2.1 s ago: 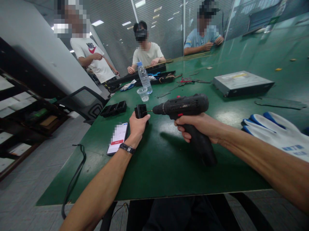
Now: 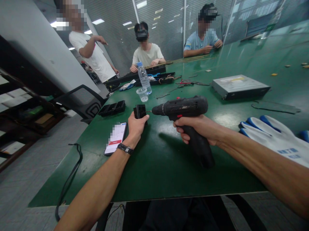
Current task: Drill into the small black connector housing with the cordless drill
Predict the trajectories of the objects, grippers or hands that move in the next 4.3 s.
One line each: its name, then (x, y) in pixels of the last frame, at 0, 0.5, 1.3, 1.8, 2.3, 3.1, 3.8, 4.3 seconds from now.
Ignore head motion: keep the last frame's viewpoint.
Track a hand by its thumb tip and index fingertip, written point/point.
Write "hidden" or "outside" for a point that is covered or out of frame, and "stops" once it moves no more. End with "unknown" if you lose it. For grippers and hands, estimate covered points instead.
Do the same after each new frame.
black cordless drill: (187, 114) (187, 114) (187, 114) (187, 115) (186, 114) (192, 106) (190, 109) (196, 102)
small black connector housing: (140, 112) (140, 112) (140, 112) (140, 113) (140, 113) (133, 113) (139, 114) (148, 112)
left hand: (149, 116)/(143, 113) (148, 116)/(143, 112) (148, 116)/(143, 113) (149, 116)/(143, 113) (148, 116)/(142, 113) (142, 113)/(137, 112) (146, 113)/(142, 113) (156, 119)/(151, 115)
right hand: (173, 126)/(178, 127) (173, 126)/(178, 127) (173, 126)/(177, 126) (172, 126)/(177, 127) (173, 124)/(177, 126) (180, 115)/(182, 118) (181, 119)/(183, 122) (186, 110)/(186, 112)

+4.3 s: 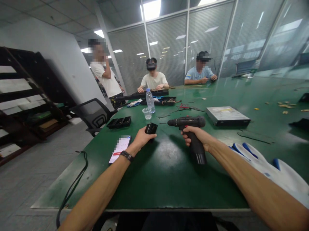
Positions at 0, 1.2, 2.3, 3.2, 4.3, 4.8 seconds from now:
black cordless drill: (191, 126) (194, 125) (194, 124) (193, 124) (180, 136) (179, 137)
small black connector housing: (151, 130) (157, 129) (154, 130) (153, 128) (140, 130) (142, 130)
left hand: (158, 136)/(154, 132) (155, 126)/(156, 128) (166, 129)/(155, 131) (161, 132)/(154, 129) (148, 129)/(143, 128) (149, 130)/(145, 128)
right hand: (182, 131)/(183, 133) (185, 128)/(187, 129) (184, 128)/(187, 129) (184, 129)/(186, 130) (172, 142)/(173, 145) (170, 145)/(172, 147)

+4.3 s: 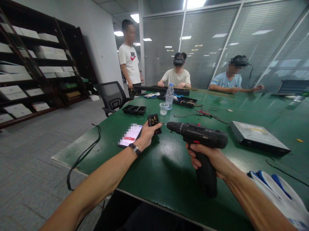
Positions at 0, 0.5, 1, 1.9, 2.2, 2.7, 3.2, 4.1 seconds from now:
black cordless drill: (201, 142) (199, 143) (198, 143) (194, 143) stops
right hand: (190, 146)/(188, 149) (187, 148)/(186, 150) (186, 147)/(186, 150) (184, 149)/(182, 151) (184, 150)/(180, 151) (185, 149)/(178, 150) (184, 148)/(183, 152) (185, 149)/(183, 152)

